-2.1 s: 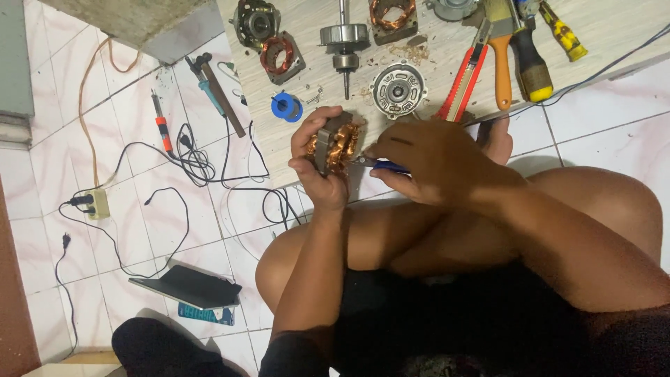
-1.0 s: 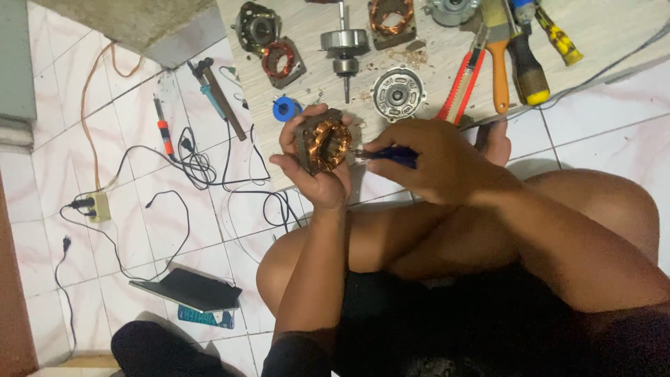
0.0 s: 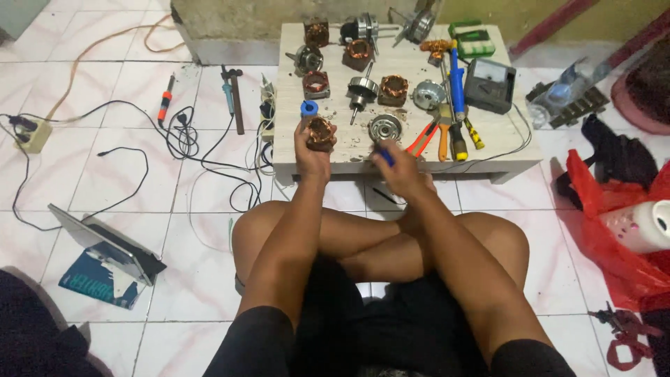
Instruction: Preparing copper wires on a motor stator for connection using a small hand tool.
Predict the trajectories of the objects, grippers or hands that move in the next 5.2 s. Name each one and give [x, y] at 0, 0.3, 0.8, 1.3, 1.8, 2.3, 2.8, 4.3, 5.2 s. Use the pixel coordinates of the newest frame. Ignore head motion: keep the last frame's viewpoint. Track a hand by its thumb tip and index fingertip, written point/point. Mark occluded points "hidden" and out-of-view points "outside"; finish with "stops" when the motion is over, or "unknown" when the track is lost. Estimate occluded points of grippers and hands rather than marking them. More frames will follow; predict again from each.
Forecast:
copper-wound motor stator: [320, 133] [317, 135] [303, 142] [337, 122] [357, 118] [378, 135] [365, 129] [376, 159] [364, 140]
blue-handled cutting pliers: [383, 155] hidden hidden hidden [407, 152] [413, 144] [425, 139] [401, 140] [405, 138]
left hand: [306, 128]/[304, 116] [299, 129]/[301, 119] [288, 144]/[289, 125] [321, 126]/[323, 96] [366, 133]/[349, 100] [391, 148]/[377, 112] [381, 142]/[360, 114] [366, 146]/[378, 148] [345, 124]/[360, 126]
right hand: [371, 158]/[375, 147] [350, 199]/[346, 196] [348, 211]/[342, 211] [344, 214]/[341, 209] [409, 137]/[403, 145] [392, 149]/[395, 133] [422, 133]/[421, 129] [386, 145]/[391, 130] [393, 140]/[399, 124]

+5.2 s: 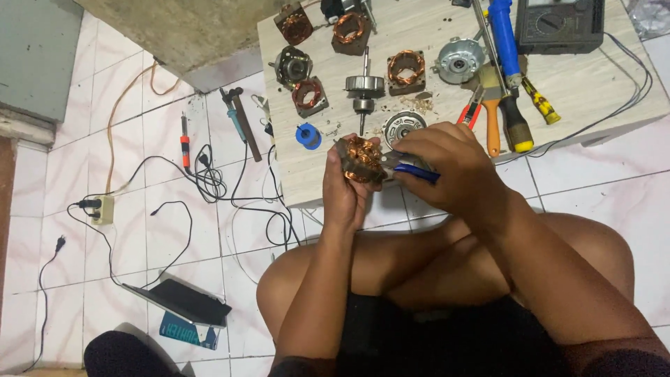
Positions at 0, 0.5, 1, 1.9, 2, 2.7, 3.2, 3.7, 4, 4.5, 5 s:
copper-wound motor stator: [360, 159] [356, 160] [353, 162] [347, 164] [346, 161] [350, 159] [361, 169] [360, 169] [360, 169] [366, 177] [354, 168]
blue-handled cutting pliers: [406, 165] [402, 165] [400, 167] [412, 156] [419, 150] [402, 170] [409, 181] [414, 183] [411, 185] [409, 191] [409, 172]
left hand: [327, 150]/[353, 137] [327, 150]/[345, 140] [327, 150]/[344, 142] [319, 152]/[337, 138] [317, 149]/[332, 136] [348, 165]/[332, 142] [375, 192]/[351, 148] [360, 192]/[349, 146] [362, 192]/[351, 147] [369, 197]/[363, 155] [339, 177]/[344, 145]
right hand: [388, 173]/[394, 145] [389, 170]/[390, 144] [391, 174]/[390, 147] [395, 163]/[395, 142] [402, 156]/[404, 131] [394, 178]/[390, 150] [402, 190]/[401, 167] [404, 194]/[400, 171] [403, 197]/[399, 172] [402, 199]/[397, 185] [393, 186]/[392, 170]

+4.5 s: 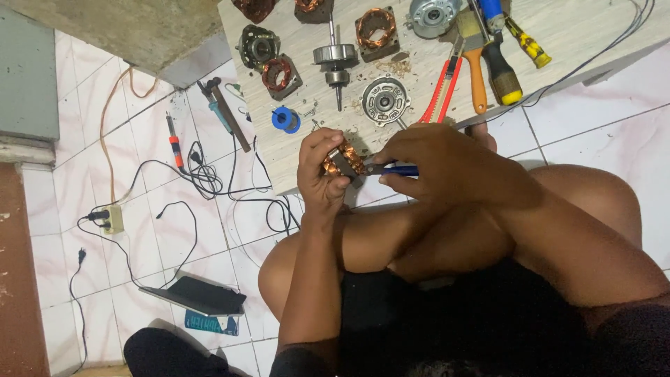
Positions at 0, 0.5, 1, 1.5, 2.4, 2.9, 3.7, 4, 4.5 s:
copper-wound motor stator: [343, 161] [332, 153] [324, 151] [330, 154] stops
blue-handled cutting pliers: [393, 170] [388, 151] [381, 160] [378, 162] [388, 113] [392, 130] [373, 162] stops
left hand: [348, 183]/[339, 138] [316, 165]/[319, 129] [312, 161]/[310, 129] [312, 151]/[317, 129] [304, 144]/[311, 132] [308, 143]/[307, 134] [317, 151]/[311, 131] [320, 153]/[312, 133] [324, 153]/[311, 133]
right hand: [386, 180]/[380, 165] [373, 168]/[370, 151] [370, 171]/[364, 145] [373, 170]/[369, 153] [384, 120]/[381, 109] [378, 136]/[376, 126] [363, 168]/[357, 145] stops

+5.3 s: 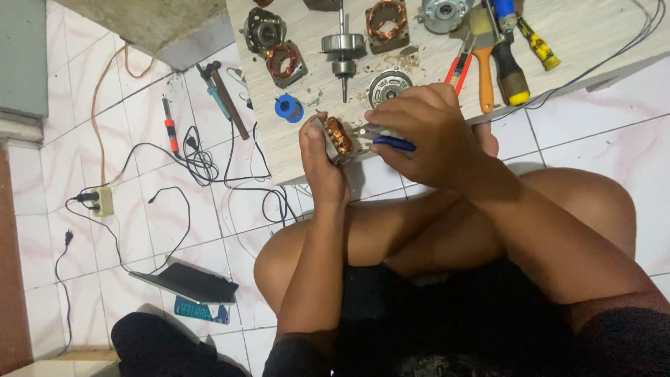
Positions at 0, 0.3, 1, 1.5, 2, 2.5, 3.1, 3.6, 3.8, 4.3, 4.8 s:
copper-wound motor stator: [335, 139] [338, 138] [342, 140] [341, 139] [341, 133] [335, 138] [340, 140] [342, 144] [348, 147] stops
blue-handled cutting pliers: [384, 138] [380, 142] [377, 144] [379, 149] [374, 161] [382, 146] [377, 146] [377, 149] [382, 153] [383, 160] [383, 161]
left hand: [315, 128]/[324, 113] [310, 127]/[321, 112] [323, 126]/[329, 114] [321, 127]/[325, 116] [316, 128]/[322, 111] [315, 134]/[321, 116] [320, 136]/[323, 118] [333, 138]/[330, 123] [334, 137]/[338, 125] [332, 138]/[340, 129] [339, 137]/[341, 123]
right hand: [369, 144]/[366, 120] [370, 146]/[364, 125] [372, 145]/[368, 132] [374, 152]/[368, 136] [369, 163]/[362, 159] [371, 149]/[370, 131] [372, 151]/[369, 135] [379, 152]/[377, 143] [378, 159]/[376, 146] [376, 165]/[378, 152] [382, 167]/[371, 147]

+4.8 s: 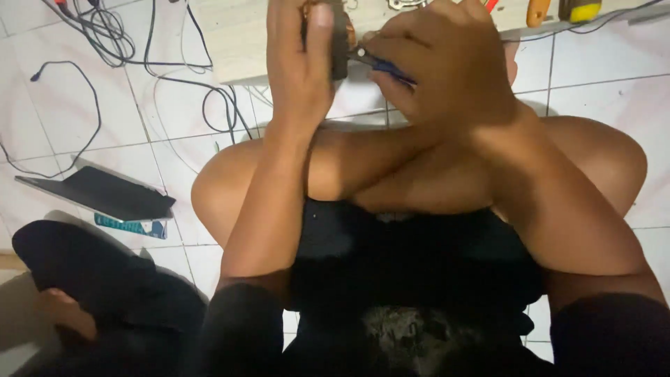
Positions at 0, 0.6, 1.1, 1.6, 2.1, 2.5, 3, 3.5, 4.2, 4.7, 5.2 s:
copper-wound motor stator: [333, 37] [323, 32] [320, 25] [319, 31] [324, 32] [311, 28] [323, 28] [327, 33] [323, 32] [328, 30] [327, 24]
blue-handled cutting pliers: [381, 65] [365, 46] [379, 59] [398, 38] [382, 47] [395, 27] [384, 40] [382, 38] [388, 41] [384, 46] [392, 28]
left hand: [321, 17]/outside [284, 8]/outside [280, 4]/outside outside outside outside outside outside outside outside [278, 5]/outside
right hand: [378, 74]/[366, 41] [375, 62]/[361, 38] [384, 35]/[373, 48] [365, 47]/[376, 4] [362, 49]/[366, 17] [368, 32]/[383, 4] [367, 44]/[368, 6] [365, 40]/[368, 6] [364, 45]/[367, 10] [373, 53]/[371, 26] [359, 40]/[365, 17]

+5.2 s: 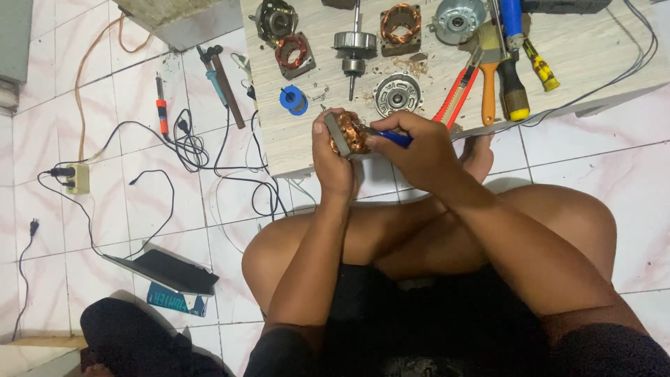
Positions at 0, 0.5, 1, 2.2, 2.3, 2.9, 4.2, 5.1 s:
copper-wound motor stator: [347, 133] [354, 133] [339, 137] [339, 143] [340, 143] [339, 143] [323, 136] [354, 160]
blue-handled cutting pliers: [390, 136] [385, 145] [377, 155] [373, 166] [374, 166] [378, 165] [408, 139] [389, 151]
left hand: [315, 123]/[340, 108] [342, 122]/[348, 105] [311, 130]/[320, 106] [318, 137]/[321, 112] [319, 138]/[322, 113] [325, 140]/[326, 118] [306, 126]/[306, 107] [371, 178]/[341, 135]
right hand: [368, 143]/[372, 129] [372, 143]/[374, 127] [366, 161]/[364, 143] [364, 175]/[361, 152] [366, 175]/[361, 152] [368, 172]/[369, 160] [394, 146]/[395, 123] [374, 173]/[379, 140]

